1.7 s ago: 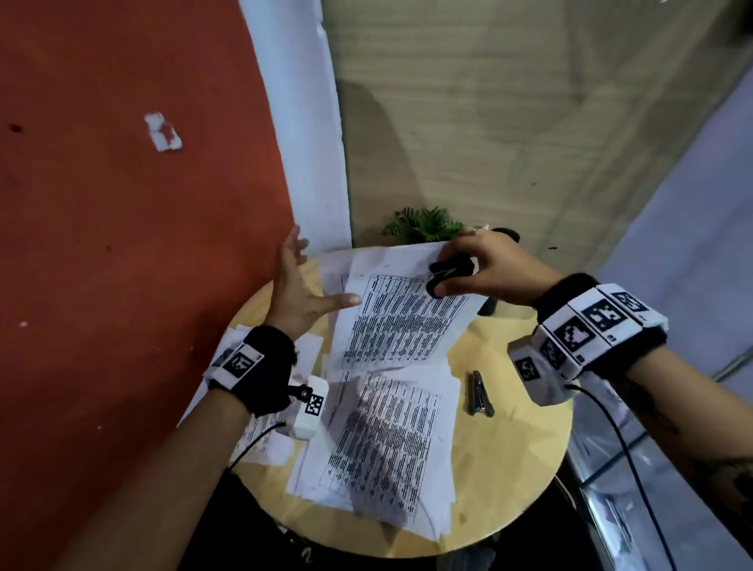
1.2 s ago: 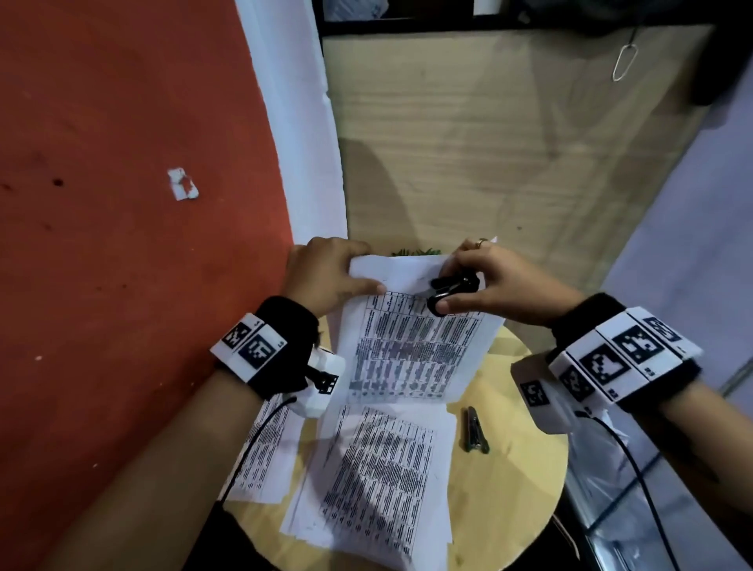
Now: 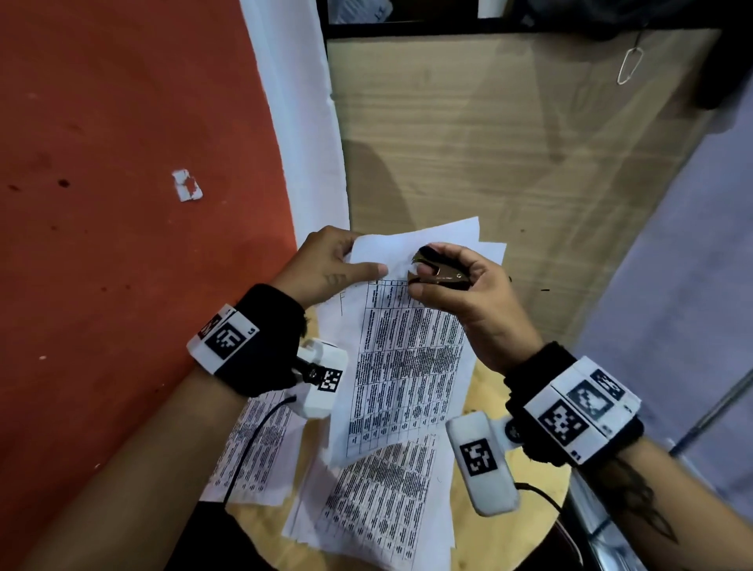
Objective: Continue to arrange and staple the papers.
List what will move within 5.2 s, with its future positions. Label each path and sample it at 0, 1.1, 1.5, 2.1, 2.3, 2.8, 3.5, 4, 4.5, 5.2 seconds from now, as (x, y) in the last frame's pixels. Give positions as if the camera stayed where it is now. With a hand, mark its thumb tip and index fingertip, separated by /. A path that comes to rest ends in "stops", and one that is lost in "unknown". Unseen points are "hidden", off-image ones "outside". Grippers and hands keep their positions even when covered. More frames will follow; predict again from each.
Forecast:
black staple remover: (440, 271) (413, 279) (410, 283) (412, 282) (419, 276) (429, 286) (428, 294) (428, 292) (435, 275) (416, 282)
set of printed sheets: (408, 347) (394, 371) (396, 377) (391, 371) (393, 367) (410, 351) (360, 330) (367, 342) (396, 335) (407, 376)
left hand: (395, 270)/(397, 257) (404, 276)/(401, 276) (406, 280)/(391, 283) (401, 285)/(406, 271) (399, 276)/(400, 268) (390, 272)/(384, 264) (372, 282)/(368, 269) (372, 292)/(364, 277) (395, 281)/(385, 283) (408, 281)/(390, 282)
right hand: (413, 292)/(426, 249) (407, 294)/(399, 263) (405, 296)/(402, 271) (401, 287)/(405, 274) (403, 285)/(404, 263) (408, 296)/(414, 277) (419, 316)/(414, 284) (414, 318)/(405, 284) (413, 300)/(413, 265) (410, 293)/(401, 265)

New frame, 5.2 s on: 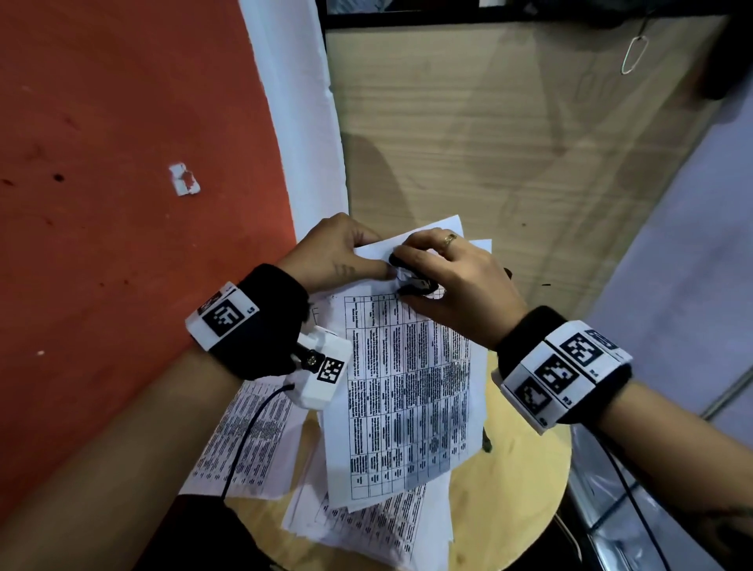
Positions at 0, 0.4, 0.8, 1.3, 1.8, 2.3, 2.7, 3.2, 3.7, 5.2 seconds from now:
black staple remover: (412, 276) (411, 279) (406, 279) (409, 279) (422, 271) (428, 263) (432, 263) (464, 265) (433, 248) (448, 235)
set of printed sheets: (402, 371) (409, 378) (400, 384) (396, 385) (406, 368) (417, 366) (402, 370) (398, 355) stops
left hand: (404, 275)/(386, 276) (409, 279)/(389, 283) (397, 285)/(391, 279) (391, 285)/(396, 275) (396, 272)/(404, 266) (401, 271)/(410, 262) (412, 274)/(413, 266) (395, 266)/(404, 265) (400, 261)/(411, 264) (421, 252)/(404, 271)
right hand: (406, 287)/(397, 259) (404, 288)/(397, 265) (400, 287)/(395, 270) (399, 283)/(400, 270) (403, 280)/(403, 255) (404, 281)/(409, 247) (402, 283)/(409, 240) (466, 236)/(447, 253) (397, 261)/(415, 231) (409, 259)/(434, 235)

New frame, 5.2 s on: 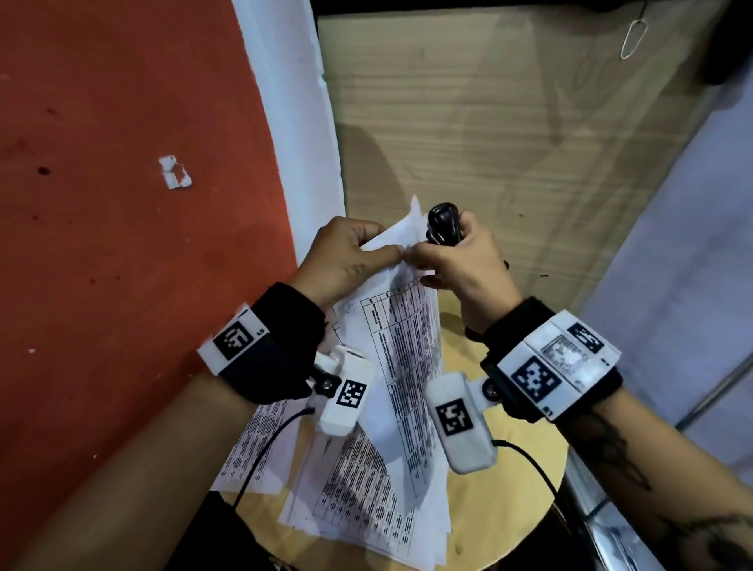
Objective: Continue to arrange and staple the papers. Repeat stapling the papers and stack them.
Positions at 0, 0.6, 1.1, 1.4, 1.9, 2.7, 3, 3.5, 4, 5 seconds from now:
black staple remover: (444, 226) (446, 232) (449, 251) (451, 258) (457, 270) (456, 297) (452, 278) (461, 271) (425, 382) (432, 459)
set of printed sheets: (398, 347) (407, 348) (401, 325) (401, 302) (400, 323) (378, 330) (368, 337) (355, 307) (251, 372) (248, 408)
left hand: (416, 243)/(399, 263) (419, 250)/(415, 256) (414, 253)/(404, 245) (402, 274)/(400, 269) (388, 260)/(377, 272) (369, 277)/(371, 281) (350, 268)/(346, 264) (334, 306)/(310, 282) (229, 359)/(216, 357) (311, 384)/(291, 369)
right hand: (404, 250)/(429, 226) (406, 255)/(427, 232) (413, 262)/(418, 258) (414, 267)/(421, 257) (438, 285)/(443, 276) (426, 307)/(444, 293) (416, 301)/(428, 274) (418, 281)/(439, 265) (404, 381)/(412, 386) (412, 460)/(429, 457)

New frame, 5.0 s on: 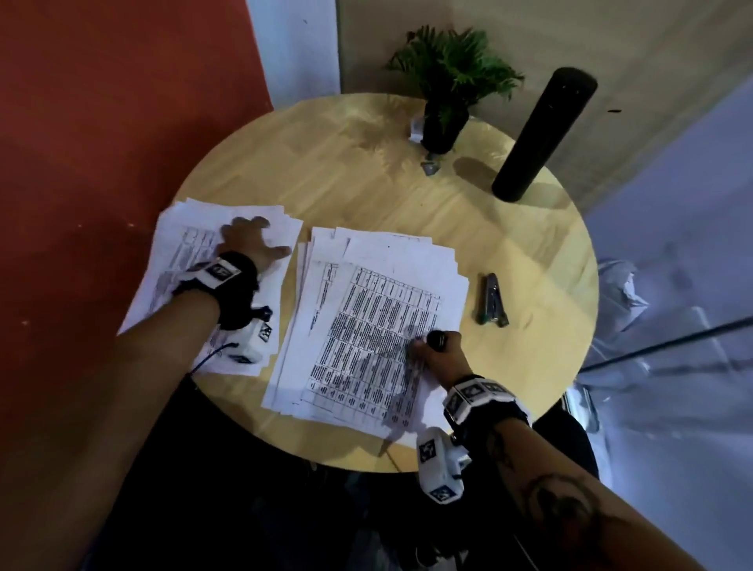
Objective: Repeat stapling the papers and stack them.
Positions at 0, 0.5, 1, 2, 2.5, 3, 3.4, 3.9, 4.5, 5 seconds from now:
black staple remover: (437, 341) (434, 340) (442, 336) (500, 105) (542, 43) outside (547, 101) (528, 19) (523, 25) (562, 2)
set of printed sheets: (202, 283) (202, 317) stops
set of printed sheets: (374, 341) (377, 346) (383, 338) (411, 234) (498, 257) hidden (503, 317) hidden hidden hidden
left hand: (289, 248)/(261, 226) (367, 279)/(341, 263) (355, 274)/(338, 271) (357, 180)/(352, 168) (395, 77)/outside outside outside/(385, 0) outside/(380, 35) outside outside
right hand: (413, 341)/(434, 340) (415, 339)/(436, 334) (420, 332)/(433, 336) (491, 126)/(512, 42) (549, 70)/outside outside (449, 152)/(528, 14) (446, 97)/outside (491, 53)/outside (510, 17)/outside

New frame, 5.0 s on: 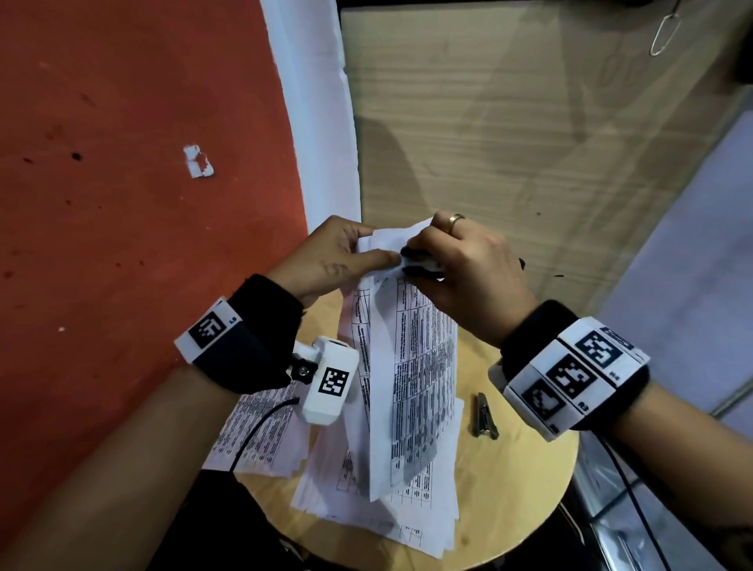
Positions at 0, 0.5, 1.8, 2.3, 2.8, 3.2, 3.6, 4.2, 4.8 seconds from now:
black staple remover: (421, 263) (447, 254) (432, 288) (447, 263) (418, 267) (415, 270) (414, 272) (432, 259) (445, 251)
set of printed sheets: (409, 359) (405, 339) (392, 322) (411, 348) (417, 360) (402, 366) (398, 366) (406, 352) (400, 337)
left hand: (402, 256)/(409, 251) (391, 255)/(396, 246) (387, 290)/(375, 266) (398, 262)/(394, 267) (419, 263)/(395, 270) (416, 268)/(398, 274) (409, 274)/(406, 270) (402, 263)/(412, 254) (399, 246)/(391, 245)
right hand: (408, 266)/(415, 249) (419, 267)/(434, 246) (423, 320)/(411, 284) (427, 283)/(429, 246) (414, 281)/(401, 247) (409, 276)/(401, 254) (408, 280)/(400, 261) (407, 273)/(414, 248) (416, 260)/(432, 246)

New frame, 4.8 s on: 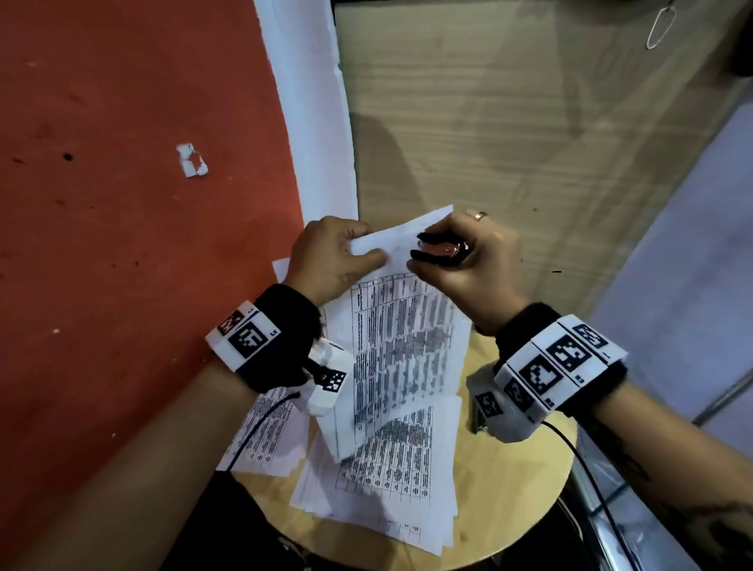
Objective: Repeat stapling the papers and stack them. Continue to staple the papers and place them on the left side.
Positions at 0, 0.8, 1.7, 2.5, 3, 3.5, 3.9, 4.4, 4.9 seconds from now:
black staple remover: (440, 248) (450, 301) (437, 294) (432, 435) (434, 435) (436, 439) (434, 440) (435, 443) (433, 358)
set of printed sheets: (394, 336) (375, 323) (355, 305) (254, 407) (269, 406) (249, 403) stops
set of printed sheets: (386, 469) (386, 469) (386, 469) (386, 469) (386, 469) (386, 469) (384, 453) (390, 449) (393, 410)
left hand: (393, 244)/(386, 243) (360, 260)/(364, 257) (312, 307)/(296, 283) (234, 393)/(220, 379) (258, 367)/(239, 351) (370, 386)/(355, 389) (370, 385)/(350, 387) (360, 395)/(354, 393) (365, 377)/(361, 368)
right hand: (411, 257)/(427, 243) (428, 328)/(431, 296) (419, 308)/(424, 285) (413, 446)/(421, 437) (417, 444)/(421, 438) (413, 445)/(425, 440) (413, 446)/(427, 442) (417, 451)/(428, 443) (417, 377)/(425, 353)

